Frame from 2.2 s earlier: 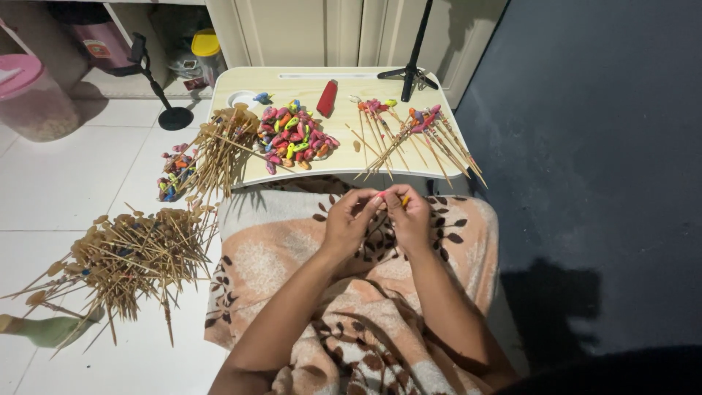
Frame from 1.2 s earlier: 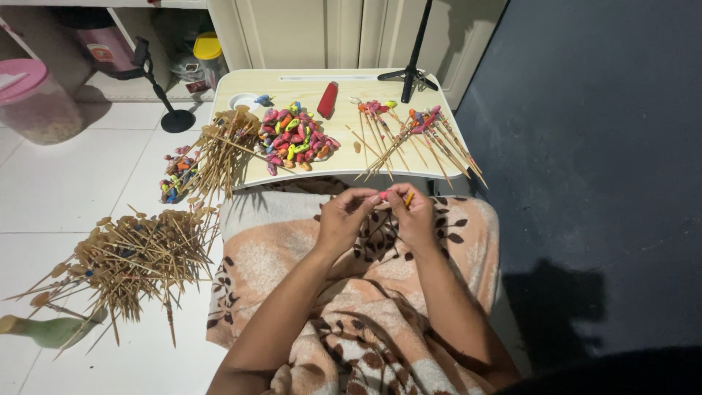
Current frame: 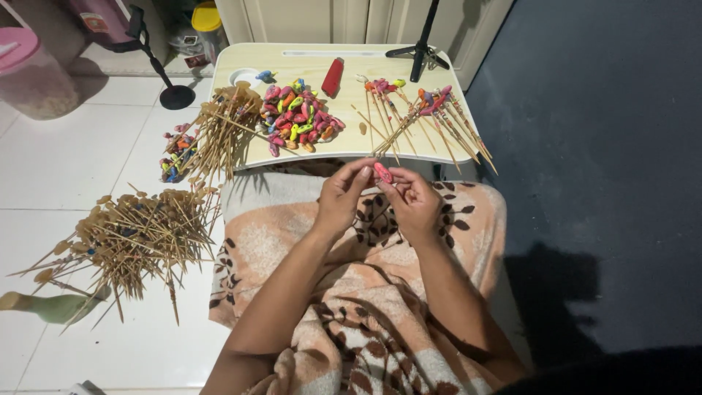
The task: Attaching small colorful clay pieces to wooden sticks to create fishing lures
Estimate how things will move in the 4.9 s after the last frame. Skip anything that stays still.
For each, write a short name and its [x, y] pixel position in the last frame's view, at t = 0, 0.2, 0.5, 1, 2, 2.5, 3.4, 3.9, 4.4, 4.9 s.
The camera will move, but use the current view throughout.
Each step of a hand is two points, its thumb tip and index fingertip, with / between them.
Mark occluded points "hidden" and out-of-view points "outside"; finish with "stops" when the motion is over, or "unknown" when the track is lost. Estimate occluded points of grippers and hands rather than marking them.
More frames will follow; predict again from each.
pink clay piece: [382, 172] [382, 174] [382, 174] [376, 174] [373, 175] [373, 151] [331, 109] hidden hidden hidden
left hand: [368, 169]/[375, 158] [368, 172]/[375, 158] [373, 175]/[375, 158] [376, 178]/[371, 166] [374, 178]/[368, 166] [308, 181]/[309, 172] [290, 170]/[296, 166] [292, 174]/[298, 170] stops
right hand: [381, 186]/[391, 174] [380, 186]/[391, 174] [381, 186]/[390, 175] [382, 182]/[384, 177] [383, 183]/[385, 177] [378, 156]/[381, 149] [340, 117]/[332, 109] [389, 104]/[383, 87] [436, 112]/[433, 106] [395, 119]/[395, 116]

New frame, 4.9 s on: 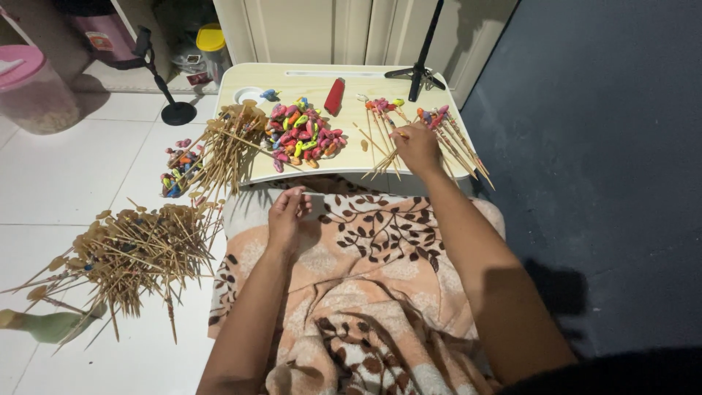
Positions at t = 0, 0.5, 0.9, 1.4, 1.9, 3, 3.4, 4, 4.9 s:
right hand: [395, 138]/[395, 134] [386, 139]/[393, 138] [386, 137]/[394, 139] [389, 137]/[397, 139] [384, 139]/[393, 137] [385, 137]/[394, 137] [384, 137]/[392, 136] [456, 127]/[465, 123] [443, 131]/[447, 137]

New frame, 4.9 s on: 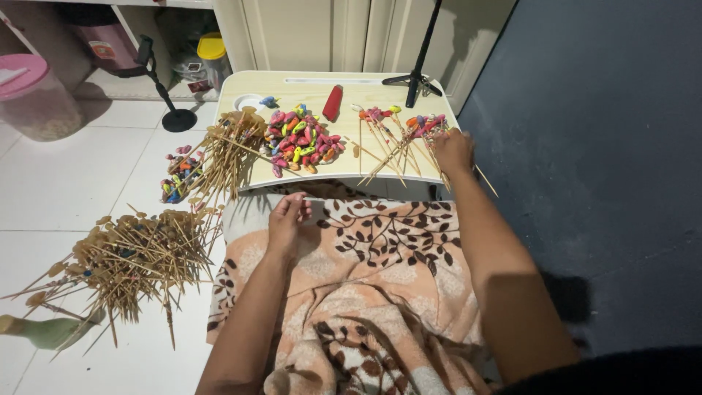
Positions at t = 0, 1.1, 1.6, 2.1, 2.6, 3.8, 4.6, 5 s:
small yellow hand tool: hidden hidden [454, 128] [390, 210] [392, 219] [404, 208] [405, 209] [405, 202]
wooden stick with lavender clay tip: hidden [447, 145] [458, 129] [393, 240] [396, 193] [449, 140] [457, 164] [454, 167]
bunch of clay-tipped wooden sticks: [416, 142] [399, 142] stops
left hand: [299, 197]/[304, 194] [298, 198]/[303, 195] [299, 197]/[303, 194] [328, 204]/[334, 195] [352, 218]/[348, 207] [387, 203]/[383, 183] stops
right hand: [442, 136]/[446, 142] [428, 136]/[431, 144] [440, 129]/[440, 120] [373, 213]/[369, 200] [389, 210]/[377, 194] [393, 202]/[394, 200] [395, 205]/[394, 200] [404, 203]/[397, 200]

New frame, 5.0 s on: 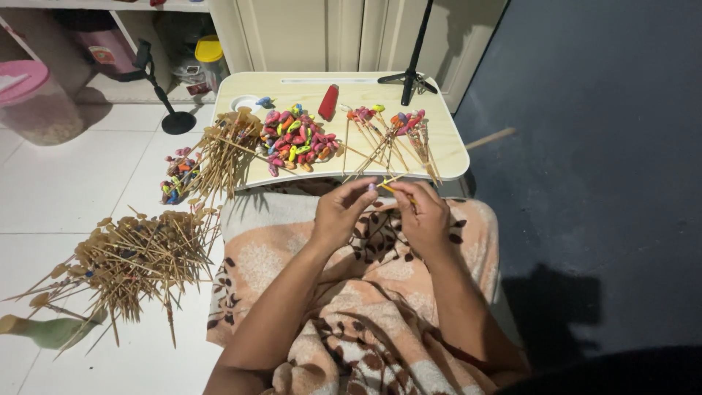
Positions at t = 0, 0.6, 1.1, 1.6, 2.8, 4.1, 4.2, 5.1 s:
wooden stick with lavender clay tip: [444, 157] [448, 170] [462, 206] [454, 167] [454, 220] [454, 216] [450, 215] [397, 182]
left hand: [378, 197]/[375, 178] [380, 195]/[379, 177] [384, 195]/[388, 181] [384, 192]/[384, 177] [385, 196]/[384, 186] [392, 195]/[392, 174] [391, 196]/[391, 171] [381, 183]/[375, 177]
right hand: [396, 193]/[389, 190] [395, 197]/[386, 190] [392, 199]/[390, 198] [397, 193]/[392, 191] [390, 201]/[391, 197] [396, 189]/[396, 180] [393, 187]/[394, 179] [375, 194]/[382, 175]

